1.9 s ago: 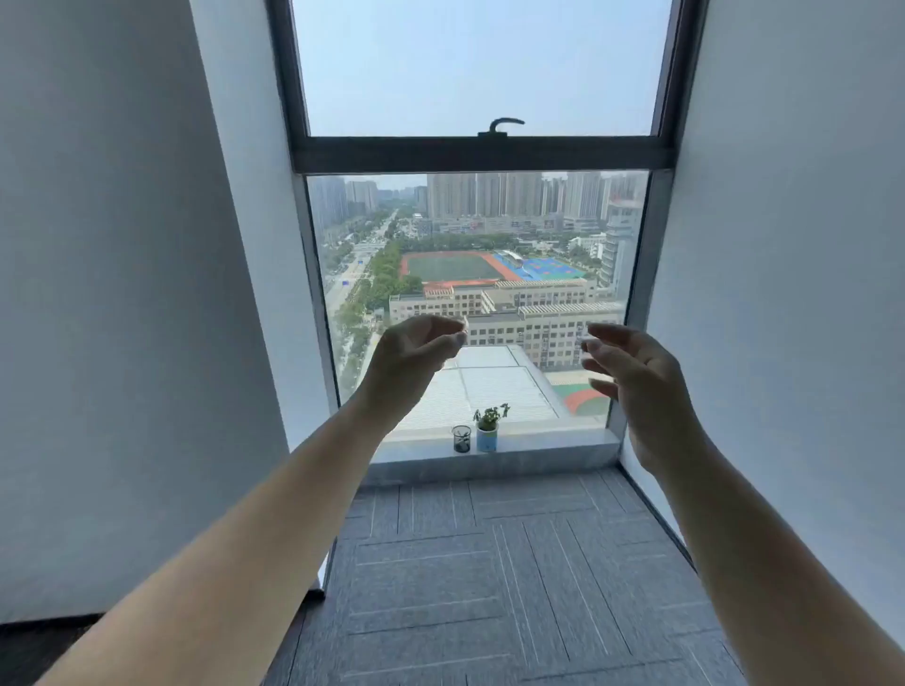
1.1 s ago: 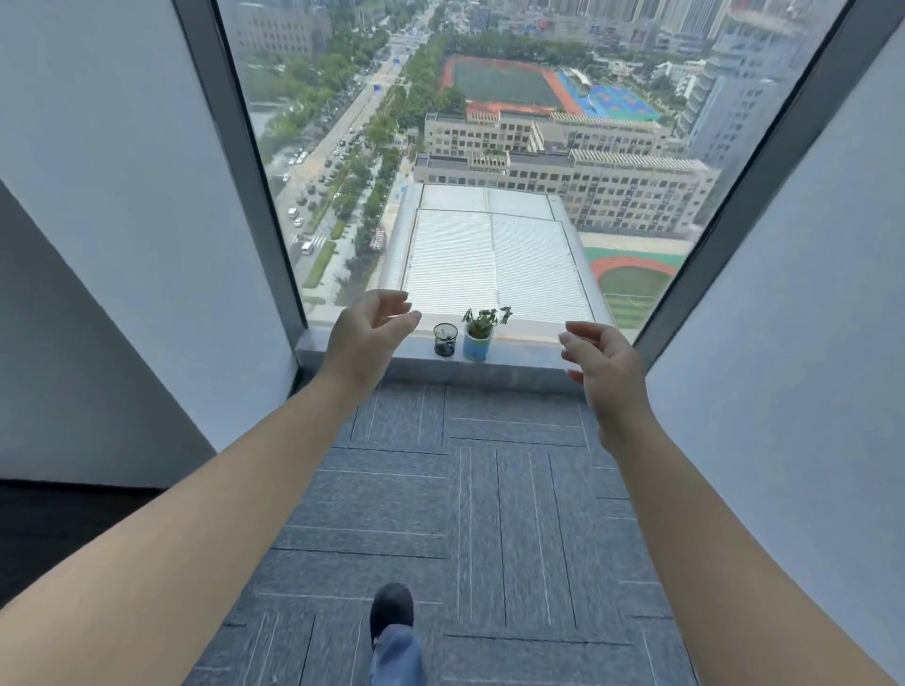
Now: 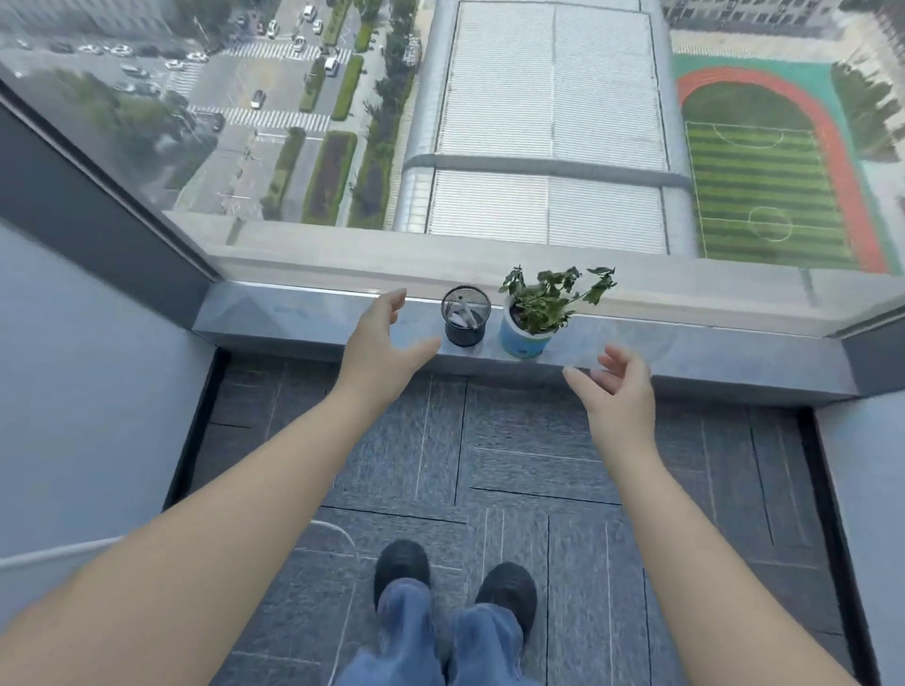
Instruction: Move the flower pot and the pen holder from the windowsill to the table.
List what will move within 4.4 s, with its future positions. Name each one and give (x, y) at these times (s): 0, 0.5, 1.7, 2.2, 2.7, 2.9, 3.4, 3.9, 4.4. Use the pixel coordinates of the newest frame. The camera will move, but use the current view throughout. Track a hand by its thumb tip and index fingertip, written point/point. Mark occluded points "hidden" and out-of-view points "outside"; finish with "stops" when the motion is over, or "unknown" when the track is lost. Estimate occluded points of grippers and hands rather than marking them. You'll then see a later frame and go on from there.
black mesh pen holder: (465, 315) (465, 315) (415, 287) outside hidden hidden hidden hidden hidden
blue flower pot with green plant: (527, 324) (527, 324) (524, 297) (358, 112) hidden hidden hidden hidden hidden
left hand: (437, 334)/(406, 286) (470, 341)/(432, 305) (444, 307)/(399, 262) unknown
right hand: (565, 363)/(599, 339) (515, 345)/(575, 328) (489, 322)/(550, 287) (286, 301)/(457, 91) unknown

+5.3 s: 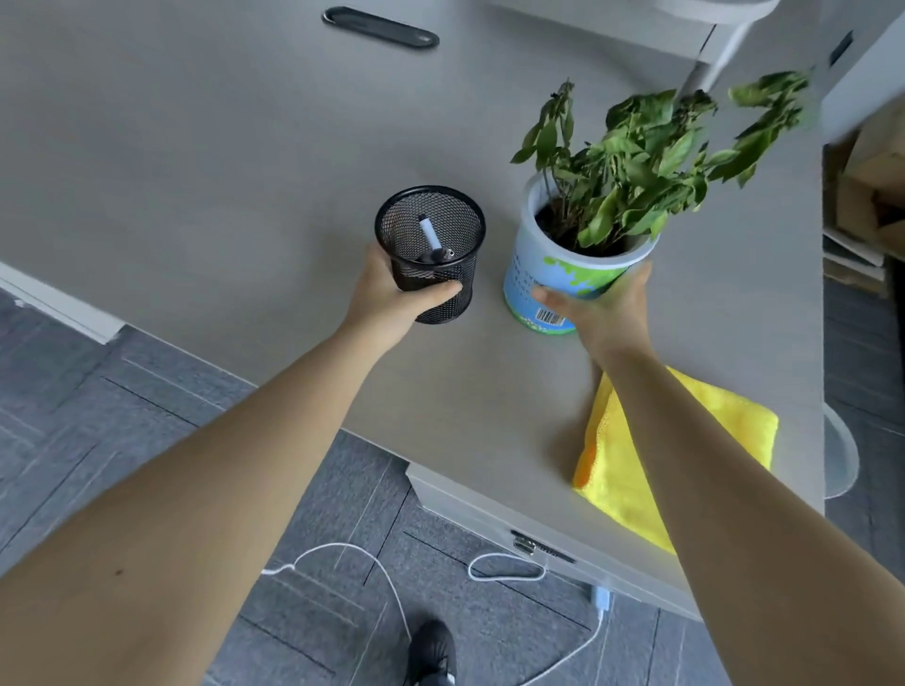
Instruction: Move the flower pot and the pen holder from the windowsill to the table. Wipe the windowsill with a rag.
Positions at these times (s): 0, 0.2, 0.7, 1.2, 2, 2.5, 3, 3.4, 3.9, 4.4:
yellow rag: (672, 455) (672, 455) (671, 456) (768, 462) hidden hidden hidden outside outside outside
left hand: (466, 290)/(432, 254) (463, 310)/(420, 309) (629, 417)/(572, 404) (703, 421)/(715, 444) unknown
right hand: (525, 294)/(603, 243) (584, 320)/(652, 272) (741, 472)/(774, 494) (861, 476)/(842, 444) unknown

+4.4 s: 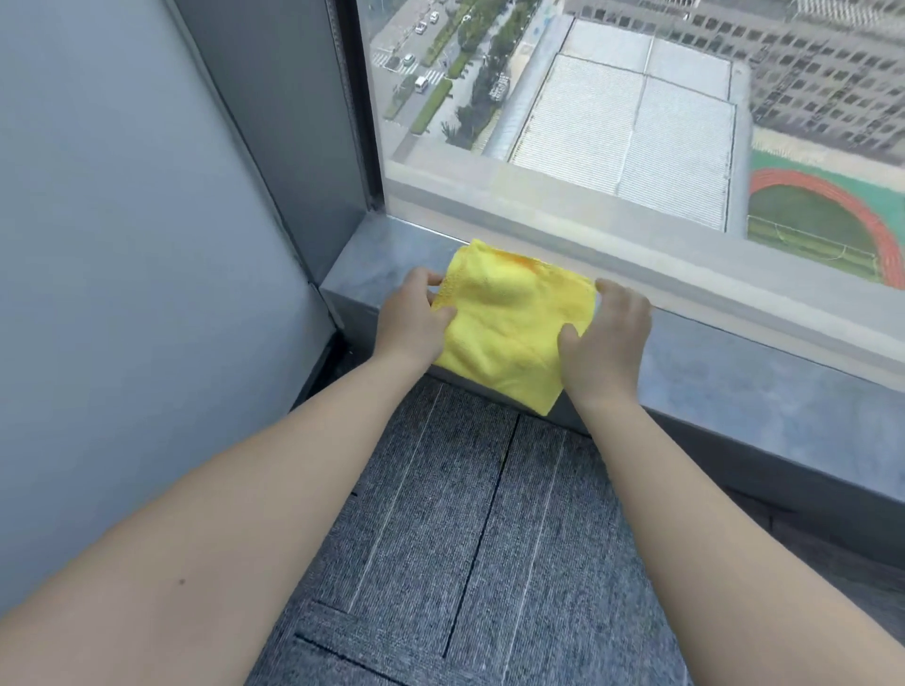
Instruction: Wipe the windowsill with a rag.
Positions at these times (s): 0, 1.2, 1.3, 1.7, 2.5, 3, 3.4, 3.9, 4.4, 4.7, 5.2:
yellow rag: (509, 324) (477, 285) (465, 277) (402, 261) (549, 315) (559, 316) (616, 349) (722, 377) (612, 364) (649, 364) (829, 421)
left hand: (452, 305)/(441, 281) (327, 314)/(333, 266) (318, 314)/(327, 266) (309, 312)/(315, 261) (443, 315)/(447, 283) (465, 323)/(478, 295) (521, 327)/(533, 303) (541, 339)/(550, 311) (538, 342)/(531, 349) (586, 355)/(580, 325) (740, 410)/(706, 366)
right hand: (572, 324)/(596, 282) (438, 286)/(471, 247) (424, 280)/(455, 240) (353, 266)/(360, 227) (523, 319)/(535, 277) (511, 314)/(527, 276) (581, 349)/(602, 308) (673, 358)/(713, 338) (575, 361)/(590, 318) (610, 363)/(625, 319) (790, 419)/(810, 377)

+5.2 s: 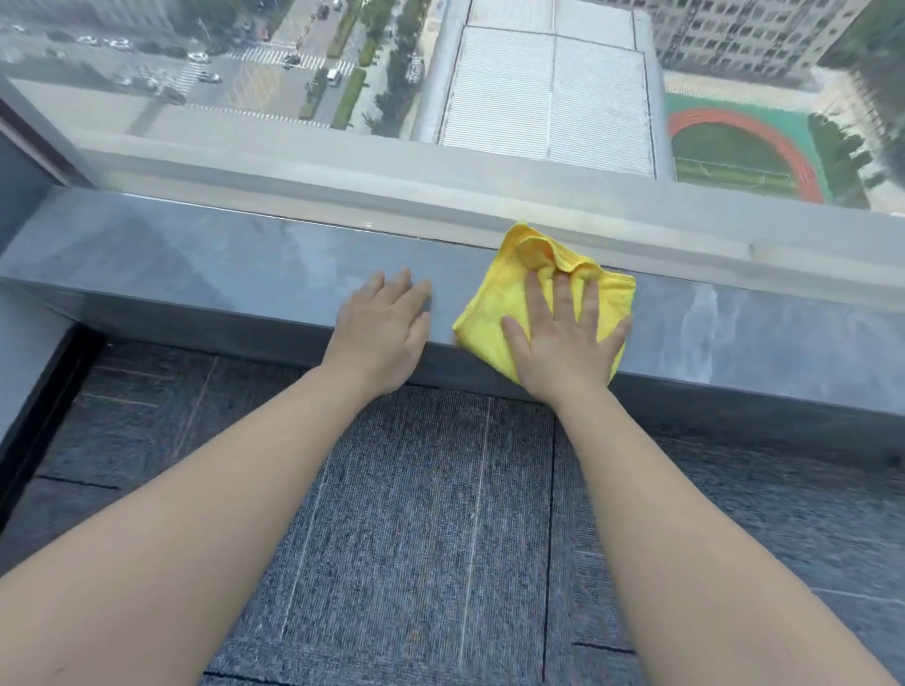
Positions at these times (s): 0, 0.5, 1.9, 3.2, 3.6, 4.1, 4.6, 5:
yellow rag: (547, 308) (494, 303) (799, 349) (740, 340) (891, 376) (836, 360) outside outside
left hand: (426, 311)/(425, 279) (406, 340)/(407, 299) (621, 363)/(616, 316) (691, 317)/(656, 287) (767, 350)/(737, 320) (795, 359)/(739, 319) outside/(845, 328) outside/(891, 342)
right hand: (507, 314)/(532, 271) (457, 311)/(465, 265) (755, 341)/(781, 310) (679, 329)/(678, 284) (831, 357)/(833, 313) (787, 347)/(783, 300) outside outside

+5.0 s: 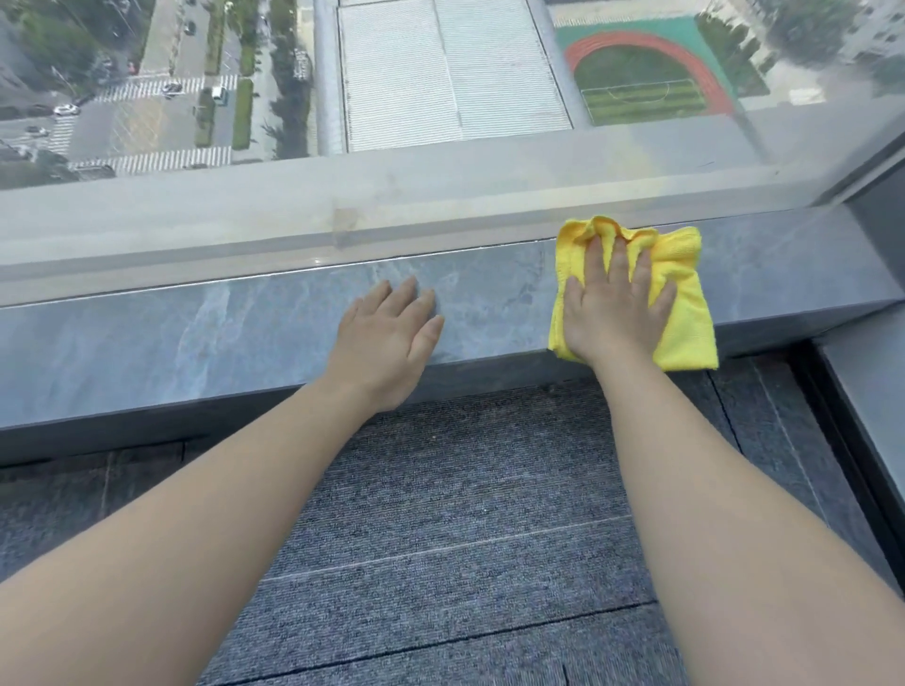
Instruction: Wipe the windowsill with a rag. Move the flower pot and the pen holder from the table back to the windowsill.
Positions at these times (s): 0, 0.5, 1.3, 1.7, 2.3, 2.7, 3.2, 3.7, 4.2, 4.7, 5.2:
yellow rag: (631, 294) (505, 308) (729, 292) (695, 285) (835, 270) (814, 267) (761, 319) hidden hidden hidden hidden
left hand: (437, 316)/(432, 286) (439, 290)/(434, 271) (575, 294)/(536, 267) (612, 282)/(560, 282) (705, 276)/(656, 256) (682, 274)/(654, 259) (630, 279)/(628, 298) unknown
right hand: (573, 276)/(597, 237) (440, 309)/(445, 263) (669, 279)/(675, 238) (634, 277)/(631, 236) (793, 248)/(812, 211) (765, 250)/(775, 215) (778, 285)/(786, 317) unknown

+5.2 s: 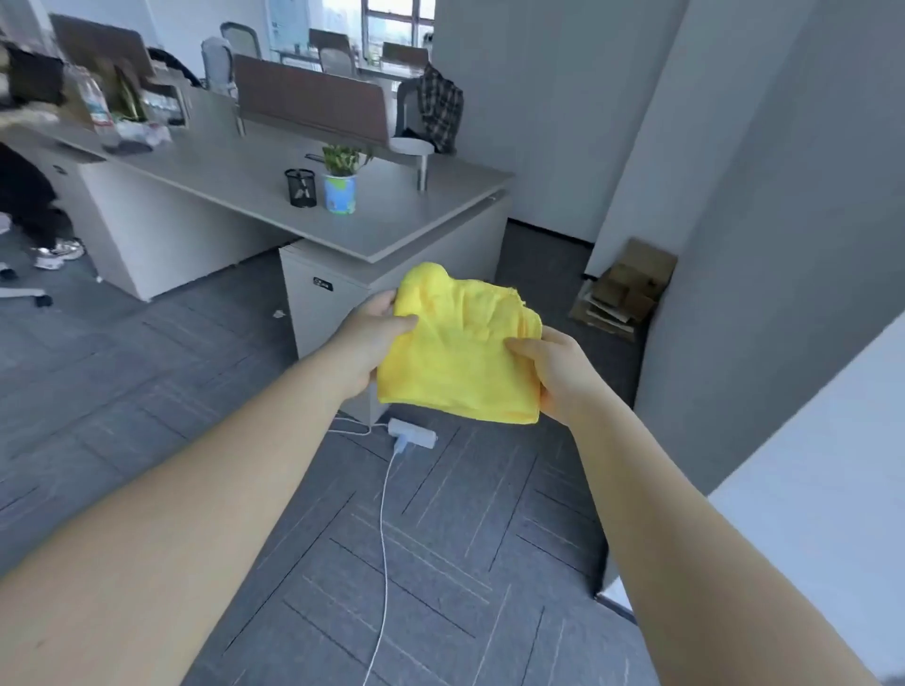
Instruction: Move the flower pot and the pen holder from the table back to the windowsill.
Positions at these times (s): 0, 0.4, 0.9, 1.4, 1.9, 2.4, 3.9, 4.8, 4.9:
black mesh pen holder: (301, 188) (301, 188) (301, 188) (301, 188) (301, 188) (301, 188) (329, 174) (487, 292) (509, 330)
blue flower pot with green plant: (339, 191) (339, 191) (339, 191) (339, 191) (339, 191) (339, 191) (366, 175) (494, 349) (510, 409)
yellow rag: (461, 347) (307, 208) (337, 182) (349, 205) (350, 222) (347, 219) (347, 219) hidden hidden
left hand: (417, 314)/(418, 290) (286, 191)/(294, 179) (317, 180)/(324, 162) (335, 207)/(340, 201) (342, 225)/(342, 221) (306, 193)/(282, 184) (335, 176)/(330, 172) (473, 306)/(503, 277) (493, 346)/(530, 312)
right hand: (508, 342)/(506, 326) (357, 221)/(363, 216) (371, 197)/(375, 194) (374, 220)/(374, 217) (373, 236)/(391, 235) (329, 198)/(364, 195) (353, 178)/(379, 175) (478, 343)/(526, 366) (494, 396)/(547, 435)

